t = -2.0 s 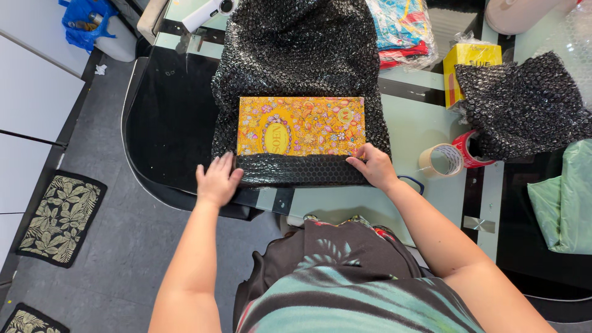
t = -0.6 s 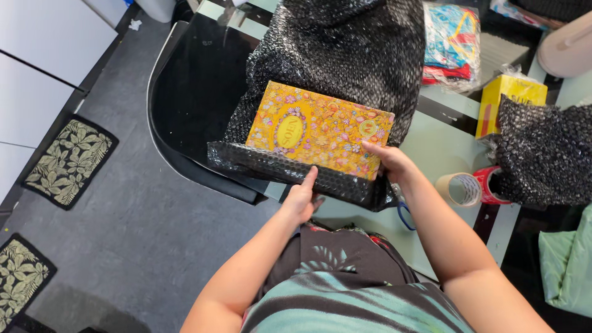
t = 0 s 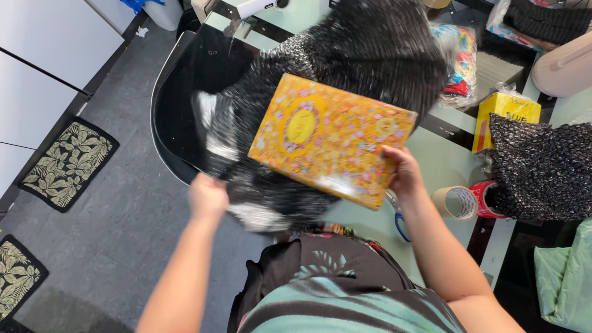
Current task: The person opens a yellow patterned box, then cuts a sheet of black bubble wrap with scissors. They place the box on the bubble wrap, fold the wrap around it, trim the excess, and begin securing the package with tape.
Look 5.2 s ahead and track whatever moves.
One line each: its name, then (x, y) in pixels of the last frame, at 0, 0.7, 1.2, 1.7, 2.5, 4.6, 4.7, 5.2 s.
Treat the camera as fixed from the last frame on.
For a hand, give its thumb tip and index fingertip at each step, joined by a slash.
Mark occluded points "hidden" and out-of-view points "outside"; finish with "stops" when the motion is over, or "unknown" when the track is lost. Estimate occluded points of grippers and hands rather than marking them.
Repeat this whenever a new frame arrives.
yellow floral patterned box: (333, 141) (427, 107) (418, 113) (373, 95) (294, 133) (450, 148) (447, 145) (349, 113)
large black bubble wrap sheet: (328, 79) (259, 106) (256, 108) (249, 121) (238, 107) hidden (357, 97) (387, 77)
left hand: (217, 183)/(216, 179) (314, 186)/(307, 143) (315, 165)/(304, 144) (319, 181)/(317, 165) (232, 230)/(258, 189) unknown
right hand: (386, 147)/(380, 137) (483, 154)/(474, 130) (475, 150)/(465, 126) (436, 122)/(419, 102) (345, 130)/(337, 127) (498, 195)/(494, 178) (494, 190)/(489, 173) (407, 150)/(395, 138)

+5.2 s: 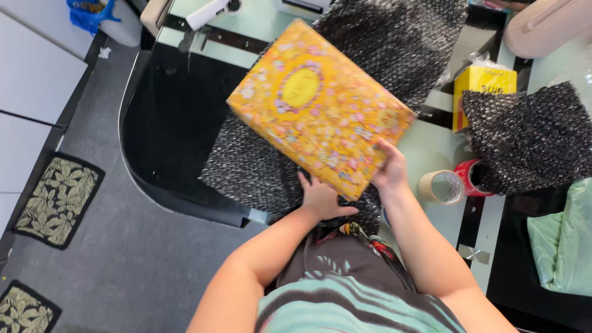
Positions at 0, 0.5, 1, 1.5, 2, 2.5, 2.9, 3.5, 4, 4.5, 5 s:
yellow floral patterned box: (321, 109) (326, 146) (314, 154) (299, 151) (299, 151) (299, 151) (332, 142) stops
large black bubble wrap sheet: (356, 65) (350, 99) (344, 96) (336, 93) (331, 89) (334, 87) (334, 87) (334, 87) (336, 87) (340, 80) (340, 83)
blue-handled scissors: (392, 207) (392, 207) (410, 212) (430, 218) (431, 224) (432, 231) (433, 237) stops
left hand: (351, 215)/(343, 174) (268, 209)/(270, 196) (245, 202)/(232, 166) (239, 96)/(229, 82) (261, 71)/(251, 75) (226, 98)/(226, 94) (261, 152)/(265, 142) (275, 217)/(276, 198) (270, 211)/(269, 209) (284, 183)/(273, 168) (281, 173)/(270, 168)
right hand: (383, 141)/(370, 129) (377, 157)/(369, 150) (377, 155)/(377, 154) (428, 220)/(432, 214) (392, 108)/(396, 122) (403, 94)/(408, 91) (389, 172)/(394, 160) (361, 232)/(369, 215) (379, 209)/(375, 206) (378, 190)/(388, 181) (383, 182)/(389, 185)

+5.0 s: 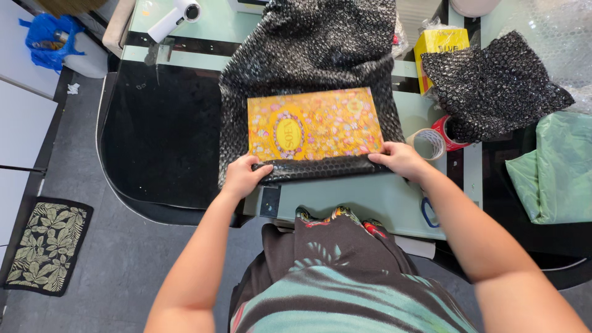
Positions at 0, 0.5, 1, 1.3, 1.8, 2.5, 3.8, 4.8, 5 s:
yellow floral patterned box: (314, 127) (320, 144) (313, 138) (309, 134) hidden hidden hidden hidden hidden
large black bubble wrap sheet: (313, 74) (330, 93) (337, 75) (335, 80) (340, 87) (321, 86) (320, 128) (317, 131) (315, 131)
left hand: (271, 168)/(260, 166) (260, 146)/(249, 148) (263, 112)/(259, 118) (251, 101)/(237, 106) (271, 64)/(274, 71) outside (213, 92)/(224, 95) (290, 124)/(270, 125) (291, 125)/(270, 126)
right hand: (371, 157)/(378, 160) (395, 148)/(404, 159) (343, 161)/(340, 104) (339, 169)/(331, 132) (337, 159)/(324, 121) (340, 153)/(325, 115) (331, 127)/(316, 115) (319, 122)/(327, 120) (319, 118)/(324, 121)

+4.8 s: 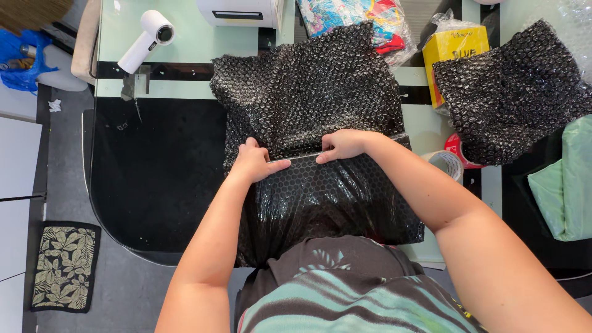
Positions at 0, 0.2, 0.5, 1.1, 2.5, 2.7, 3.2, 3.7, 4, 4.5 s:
large black bubble wrap sheet: (316, 148) (314, 148) (315, 146) (314, 141) (311, 206) (306, 214) (306, 215) (311, 218) (318, 217) (318, 236)
left hand: (288, 166)/(266, 164) (288, 166)/(265, 164) (289, 162)/(265, 164) (250, 127)/(225, 122) (225, 232)/(228, 226) (290, 259)/(291, 211) (290, 261)/(305, 243) (266, 262)/(288, 247) (253, 263)/(273, 248) (260, 293)/(267, 269)
right hand: (319, 161)/(327, 151) (319, 158)/(325, 154) (323, 156)/(330, 150) (370, 99)/(382, 98) (399, 217)/(392, 215) (346, 239)/(341, 207) (354, 257)/(340, 244) (357, 261)/(343, 252) (357, 262)/(343, 250) (358, 271)/(348, 251)

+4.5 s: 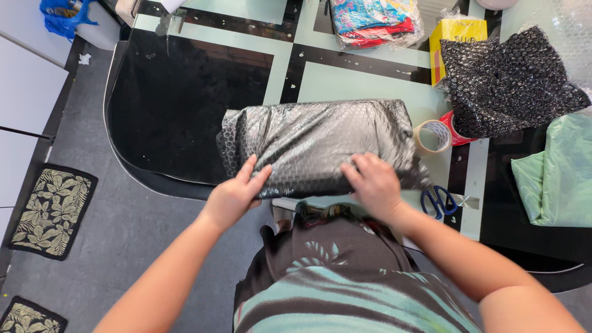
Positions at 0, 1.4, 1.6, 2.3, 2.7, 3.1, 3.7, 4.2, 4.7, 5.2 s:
large black bubble wrap sheet: (319, 148) (296, 114) (294, 119) (296, 115) (300, 113) stops
blue-handled scissors: (433, 192) (417, 196) (399, 200) (319, 127) (317, 134) (317, 136) (320, 137) (318, 137) (318, 141) (323, 195)
left hand: (257, 199)/(269, 168) (242, 158)/(221, 171) (260, 162)/(255, 162) (309, 201)/(302, 210) (285, 164)/(272, 152) (279, 166)/(277, 164) (284, 149)/(285, 154) (282, 141)/(285, 148) (287, 145)/(296, 149) (285, 149)/(294, 148)
right hand: (350, 191)/(344, 164) (423, 219)/(433, 206) (406, 217)/(410, 208) (319, 144)/(327, 120) (311, 156)/(331, 138) (313, 159)/(332, 141) (314, 160)/(335, 142) (315, 162)/(332, 144) (316, 165)/(332, 146) (327, 202)/(324, 206)

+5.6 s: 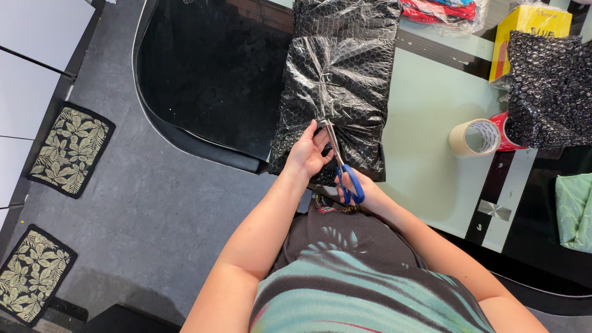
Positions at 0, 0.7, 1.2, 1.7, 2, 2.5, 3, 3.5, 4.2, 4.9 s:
blue-handled scissors: (342, 168) (349, 171) (346, 96) (358, 118) (349, 163) (343, 160) (338, 157) (334, 154) (339, 157) (334, 151)
right hand: (345, 174)/(338, 181) (346, 179)/(345, 179) (337, 118)/(362, 102) (349, 124)/(359, 132) (352, 161)/(349, 182) (343, 160)/(340, 177) (339, 161)/(337, 172) (334, 157)/(331, 167) (341, 157)/(337, 174) (337, 151)/(331, 167)

